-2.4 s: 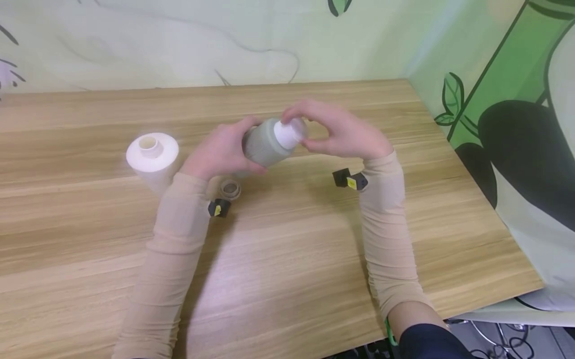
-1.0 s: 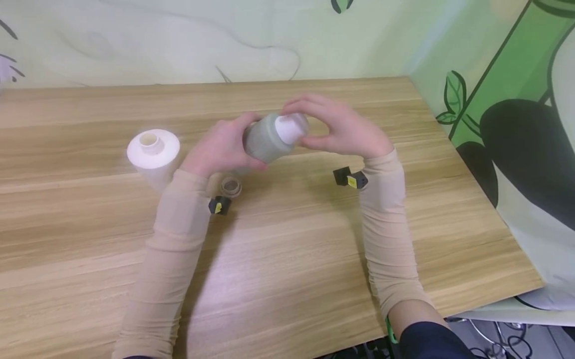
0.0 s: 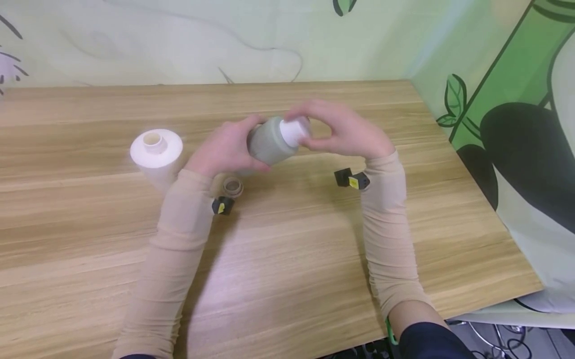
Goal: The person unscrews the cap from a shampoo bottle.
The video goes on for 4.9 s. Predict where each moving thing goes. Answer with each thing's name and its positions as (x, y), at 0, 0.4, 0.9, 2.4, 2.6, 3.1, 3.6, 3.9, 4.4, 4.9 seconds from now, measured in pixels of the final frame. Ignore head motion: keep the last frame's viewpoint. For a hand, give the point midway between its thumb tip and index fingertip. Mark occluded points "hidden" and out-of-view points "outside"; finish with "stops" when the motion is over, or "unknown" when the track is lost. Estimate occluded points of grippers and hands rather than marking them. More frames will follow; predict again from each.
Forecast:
gray-green shampoo bottle: (269, 142) (269, 142) hidden (270, 144) (270, 144) (268, 142) (268, 143) (268, 142) (269, 140) (286, 134)
white bottle cap: (296, 131) (295, 128) (295, 129) (298, 133) (298, 133) (295, 129) (295, 132) (300, 130) (313, 123) (335, 118)
right hand: (289, 135) (288, 130) (290, 130) (288, 136) (289, 137) (287, 127) (286, 136) (290, 135) (302, 128) (325, 124)

